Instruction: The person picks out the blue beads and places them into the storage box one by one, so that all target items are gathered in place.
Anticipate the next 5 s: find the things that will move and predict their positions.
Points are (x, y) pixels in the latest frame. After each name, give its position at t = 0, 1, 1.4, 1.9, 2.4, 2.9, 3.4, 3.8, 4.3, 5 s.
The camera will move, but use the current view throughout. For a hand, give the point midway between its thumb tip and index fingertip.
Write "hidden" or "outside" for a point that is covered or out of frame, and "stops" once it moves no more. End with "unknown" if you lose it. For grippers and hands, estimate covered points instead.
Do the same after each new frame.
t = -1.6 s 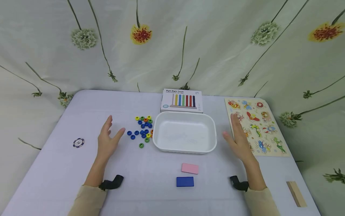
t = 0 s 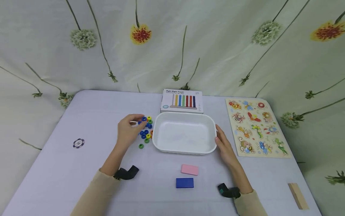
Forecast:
blue bead: (144, 119) (201, 132) stops
blue bead: (133, 138) (133, 138) (133, 138) (133, 138) (133, 138) (133, 138) (134, 128) (178, 122) (196, 127) (200, 130)
left hand: (139, 119) (195, 132) (195, 130) (148, 124) (125, 131) (127, 136) (131, 128) (172, 122) (190, 128) (191, 129)

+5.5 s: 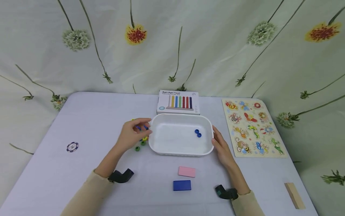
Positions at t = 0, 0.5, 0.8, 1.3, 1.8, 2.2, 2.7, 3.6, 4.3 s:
blue bead: (133, 136) (133, 136) (133, 136) (132, 135) (164, 120) (190, 129) (195, 135) stops
left hand: (145, 126) (125, 131) (127, 134) (127, 134) (160, 121) (184, 130) (188, 136) (130, 124) (131, 134)

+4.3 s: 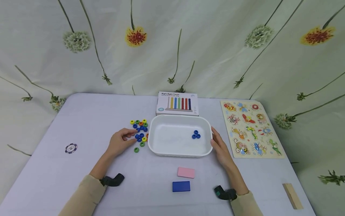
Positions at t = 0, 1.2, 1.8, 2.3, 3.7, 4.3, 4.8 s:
blue bead: (137, 136) (185, 124) (192, 132) stops
blue bead: (135, 126) (135, 126) (135, 126) (135, 126) (135, 126) (168, 120) (193, 140)
left hand: (130, 135) (179, 124) (185, 132) (168, 121) (128, 125) (162, 121) (186, 140)

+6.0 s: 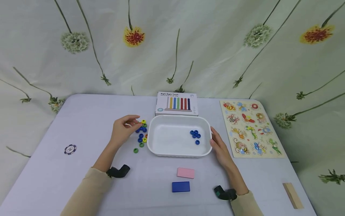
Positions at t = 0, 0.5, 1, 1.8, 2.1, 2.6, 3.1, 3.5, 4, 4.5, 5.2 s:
blue bead: (137, 131) (137, 131) (137, 130) (185, 124) (186, 129) (191, 128) stops
blue bead: (140, 140) (140, 140) (140, 140) (140, 140) (140, 140) (140, 140) (140, 140) (140, 140) (140, 140) (162, 120) (187, 131)
left hand: (134, 120) (130, 129) (131, 129) (179, 125) (180, 129) (183, 128) (144, 122) (130, 136) (134, 140) (156, 122) (180, 132)

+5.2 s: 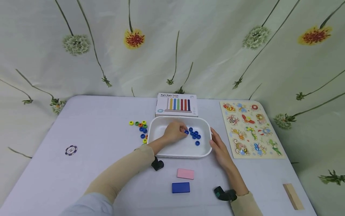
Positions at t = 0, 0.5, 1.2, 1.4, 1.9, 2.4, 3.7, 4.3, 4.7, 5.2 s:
blue bead: (141, 129) (141, 129) (141, 129) (141, 129) (141, 128) (170, 126) (192, 141) stops
blue bead: (143, 136) (143, 136) (143, 136) (143, 136) (143, 136) (143, 136) (143, 136) (143, 136) (140, 131) (173, 125)
left hand: (180, 133) (177, 128) (133, 126) (135, 128) (135, 128) (163, 127) (141, 125) (137, 135) (135, 131) (167, 126)

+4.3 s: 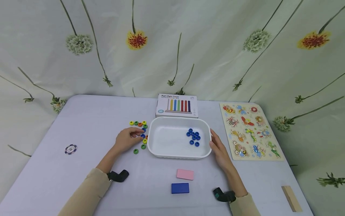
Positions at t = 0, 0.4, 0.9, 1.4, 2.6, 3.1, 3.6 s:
blue bead: (143, 136) (141, 131) (174, 125) (188, 138) stops
blue bead: (144, 130) (144, 130) (144, 130) (144, 130) (144, 130) (144, 130) (148, 115)
left hand: (137, 135) (136, 131) (168, 126) (181, 139) (137, 128) (138, 130) (142, 117)

